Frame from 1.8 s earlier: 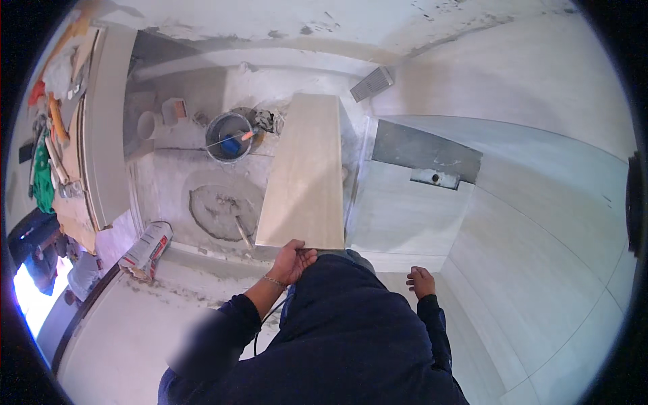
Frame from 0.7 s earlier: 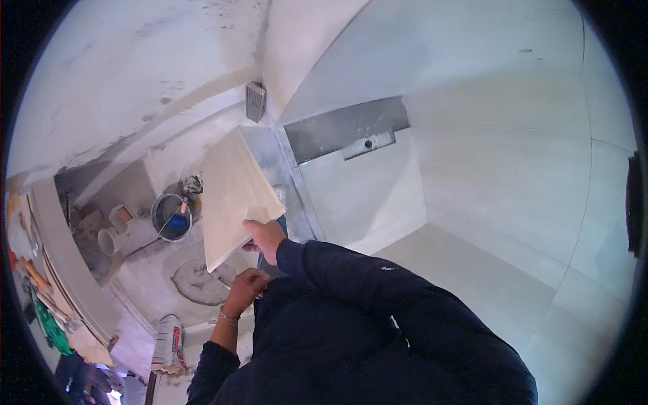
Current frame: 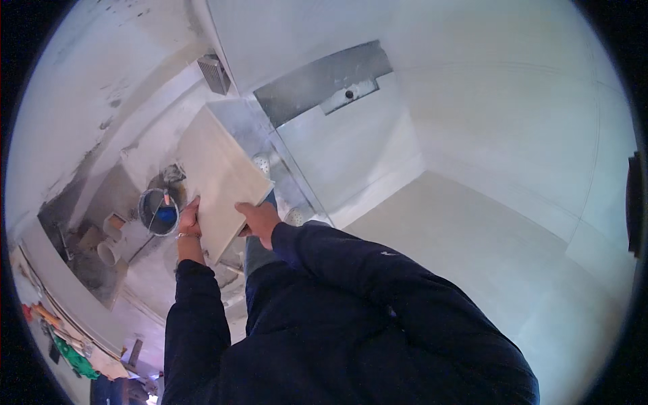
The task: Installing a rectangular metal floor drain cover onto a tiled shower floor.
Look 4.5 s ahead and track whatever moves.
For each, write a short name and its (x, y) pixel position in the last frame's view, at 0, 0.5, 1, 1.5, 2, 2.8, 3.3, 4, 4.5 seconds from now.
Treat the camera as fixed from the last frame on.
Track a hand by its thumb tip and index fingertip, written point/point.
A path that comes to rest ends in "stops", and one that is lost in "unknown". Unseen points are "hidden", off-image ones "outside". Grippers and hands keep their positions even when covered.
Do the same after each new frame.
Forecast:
long beige rectangular tile: (218, 170) (229, 163) (312, 184) (448, 195) (409, 152) (349, 107) (337, 98) (334, 84) (334, 82)
left hand: (199, 193)/(207, 190) (194, 175)/(200, 175) (279, 208)/(290, 200) (357, 232)/(365, 208) (362, 174)/(362, 168) (320, 161)/(317, 148) (281, 152)/(279, 146) (279, 132)/(278, 127) (279, 127)/(278, 122)
right hand: (237, 201)/(236, 203) (253, 191)/(247, 192) (364, 221)/(352, 213) (513, 224)/(491, 202) (504, 160)/(489, 156) (381, 109)/(378, 106) (362, 101)/(360, 99) (359, 85)/(358, 85) (360, 84)/(359, 84)

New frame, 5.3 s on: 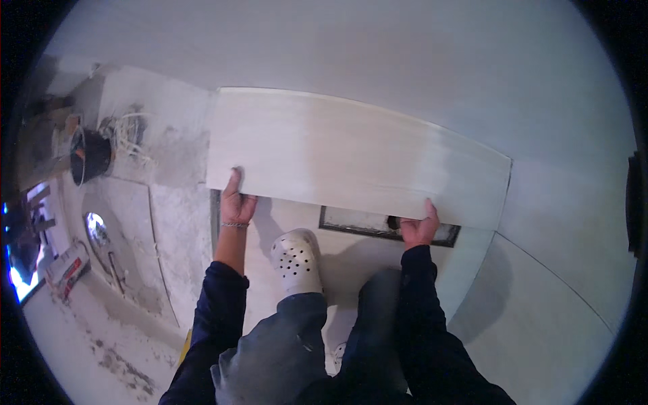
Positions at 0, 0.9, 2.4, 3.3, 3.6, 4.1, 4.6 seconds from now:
long beige rectangular tile: (356, 157) (337, 149) (353, 141) (353, 143) (353, 144) (353, 143) (383, 159)
left hand: (232, 168)/(242, 161) (288, 194)/(269, 176) (296, 183)/(295, 173) (295, 193)/(293, 176) (294, 193)/(293, 179) (295, 189)/(295, 188) (290, 215)/(292, 193)
right hand: (429, 199)/(424, 191) (423, 183)/(408, 170) (402, 184)/(391, 178) (396, 194)/(392, 189) (394, 194)/(390, 189) (394, 193)/(389, 190) (386, 206)/(377, 198)

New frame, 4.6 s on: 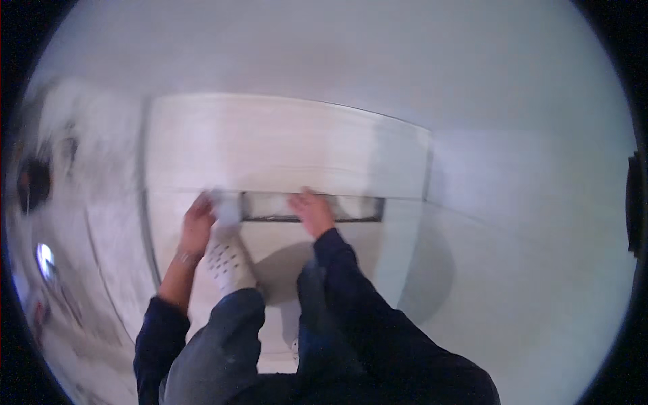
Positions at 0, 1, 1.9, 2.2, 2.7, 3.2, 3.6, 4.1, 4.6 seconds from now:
long beige rectangular tile: (296, 147) (314, 147) (311, 147) (305, 148) stops
left hand: (210, 214)/(210, 192) (251, 187)/(248, 188) (257, 183)/(254, 188) stops
right hand: (305, 193)/(295, 186) (302, 181)/(292, 182) (304, 183)/(296, 185) (305, 185)/(299, 185) (304, 187)/(302, 185) (367, 192)/(360, 194) (369, 189)/(366, 188) stops

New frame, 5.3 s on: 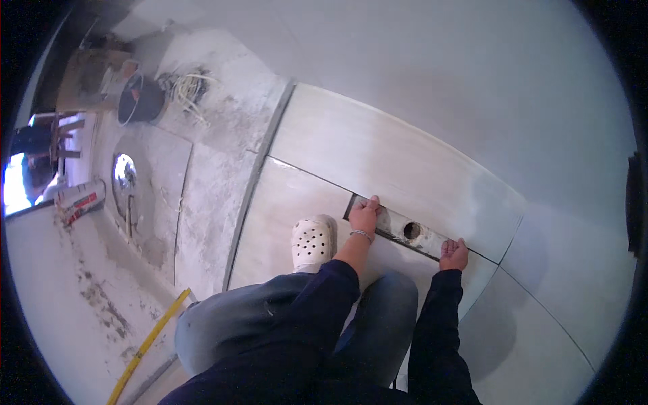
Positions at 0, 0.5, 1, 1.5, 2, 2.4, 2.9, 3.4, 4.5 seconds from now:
long beige rectangular tile: (397, 167) (410, 158) (402, 158) (403, 157) (402, 157) (404, 155) (403, 159) (398, 161) (398, 154)
right hand: (463, 236)/(460, 237) (470, 254)/(486, 249) (473, 252)/(473, 249) (475, 247)/(479, 247) (475, 249)/(476, 249) (473, 248)/(476, 250) (471, 263)/(482, 268) stops

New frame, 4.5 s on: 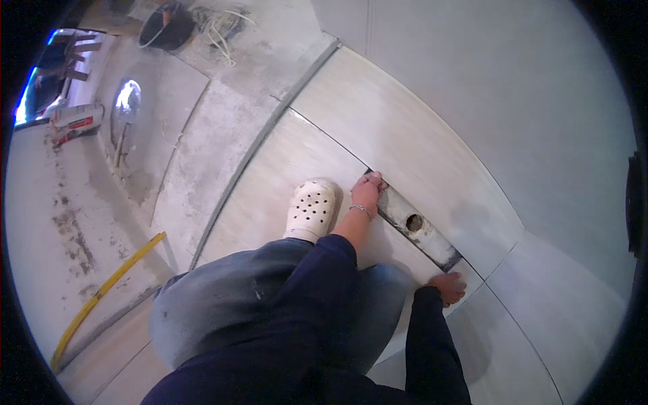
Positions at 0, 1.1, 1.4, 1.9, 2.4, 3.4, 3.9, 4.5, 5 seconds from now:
left hand: (376, 170)/(379, 173) (372, 171)/(375, 174) (429, 197)/(424, 200) (356, 108)/(351, 105) (343, 53)/(341, 60) (338, 60)/(335, 60) (343, 73)/(332, 68) (364, 90)/(364, 78) (368, 82)/(370, 71)
right hand: (458, 272)/(463, 282) (456, 273)/(465, 285) (455, 275)/(463, 286) (456, 275)/(464, 286) (447, 274)/(454, 279) (398, 268)/(412, 266) stops

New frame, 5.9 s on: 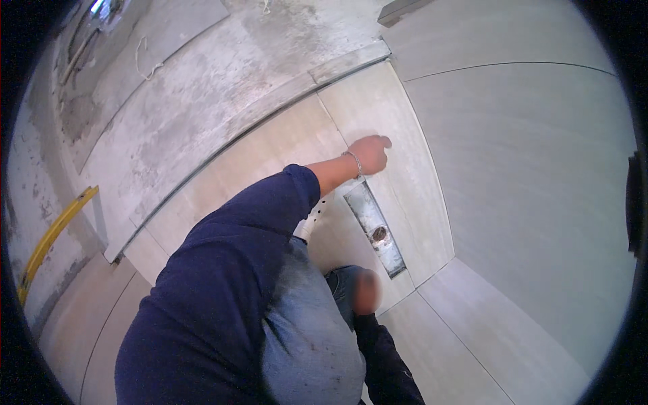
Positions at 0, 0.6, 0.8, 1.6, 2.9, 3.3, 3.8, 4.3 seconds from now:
left hand: (380, 153)/(386, 145) (367, 99)/(367, 80) (368, 95)/(367, 76) (387, 181)/(398, 161) (340, 202)/(361, 181) (344, 207)/(362, 182) (344, 211)/(365, 182) unknown
right hand: (361, 271)/(370, 269) (358, 270)/(366, 268) (358, 270)/(365, 269) (359, 272)/(365, 269) (392, 228)/(387, 224) stops

